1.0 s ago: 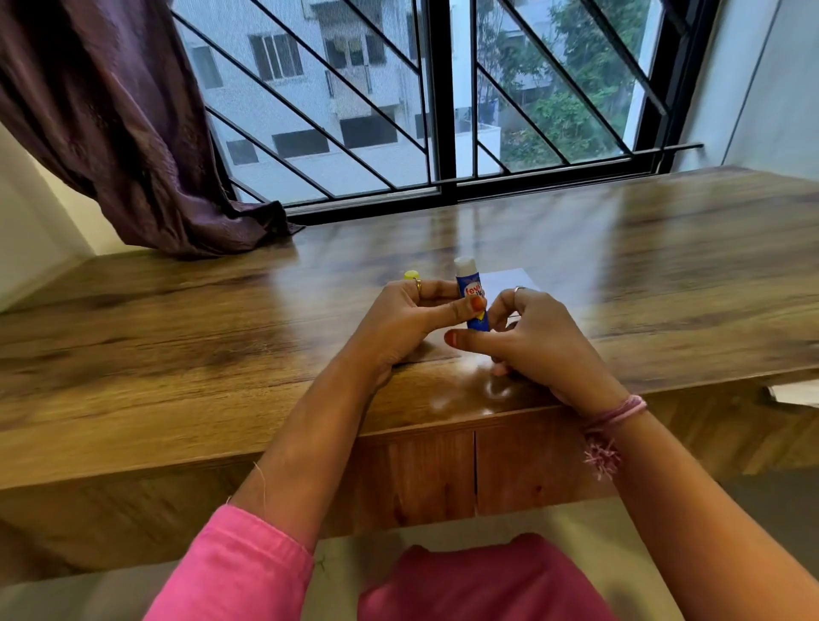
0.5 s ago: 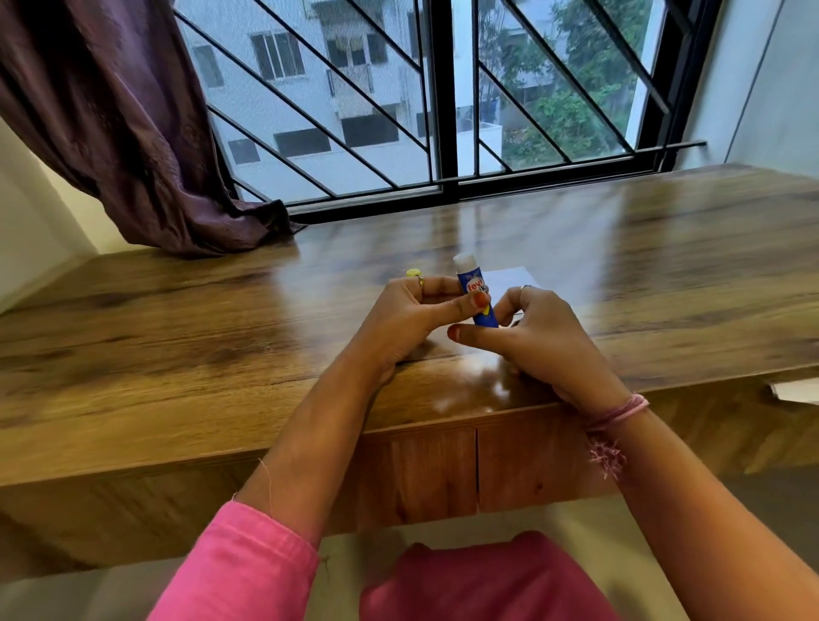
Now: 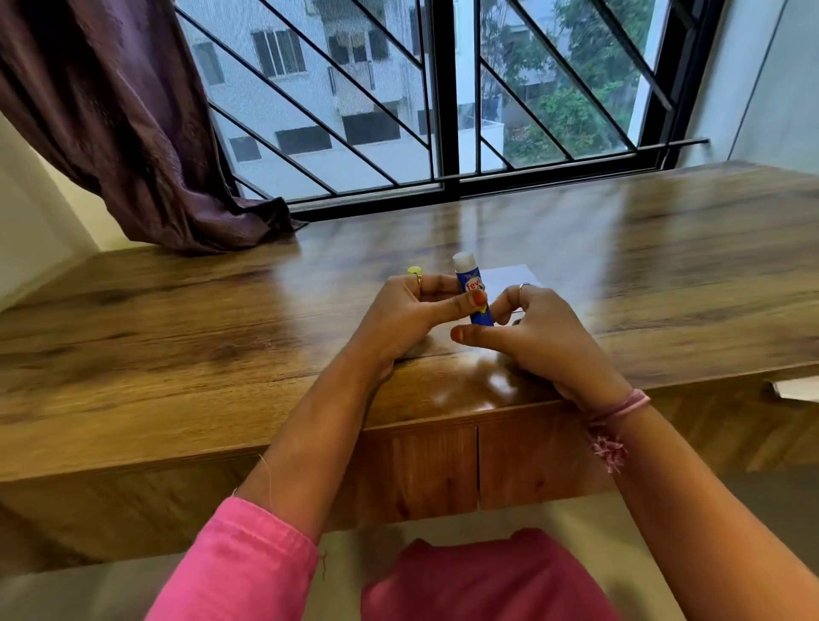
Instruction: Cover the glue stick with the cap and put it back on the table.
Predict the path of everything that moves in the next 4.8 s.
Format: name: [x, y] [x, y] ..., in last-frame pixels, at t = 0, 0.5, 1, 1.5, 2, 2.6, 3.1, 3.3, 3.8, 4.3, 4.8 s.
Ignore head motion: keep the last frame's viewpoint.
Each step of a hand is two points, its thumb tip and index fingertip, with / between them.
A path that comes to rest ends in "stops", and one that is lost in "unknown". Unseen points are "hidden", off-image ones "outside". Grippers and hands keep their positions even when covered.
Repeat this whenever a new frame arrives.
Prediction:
blue glue stick: [473, 292] [470, 289] [469, 290] [468, 290] [469, 301] [465, 302] [469, 301] [463, 305] [465, 303] [461, 302] [468, 309]
yellow glue stick cap: [415, 273] [415, 273] [415, 273] [415, 273] [415, 273] [427, 261] [445, 265] [447, 261] [454, 261] [458, 256] [473, 262]
left hand: [484, 297]/[482, 291] [479, 294]/[480, 290] [476, 294]/[477, 290] [474, 294]/[477, 291] [401, 243]/[382, 229] [422, 255]/[425, 246] [438, 254]/[444, 254] [438, 256]/[445, 251] [458, 273]/[457, 251] [458, 279]/[459, 244] [459, 284]/[462, 270]
right hand: [453, 333]/[487, 325] [455, 326]/[468, 322] [455, 330]/[466, 326] [452, 330]/[471, 317] [458, 331]/[470, 320] [456, 333]/[471, 321] [457, 331]/[470, 318] [455, 336]/[469, 321] [454, 329]/[468, 321] [461, 360]/[478, 235] [469, 349]/[460, 251]

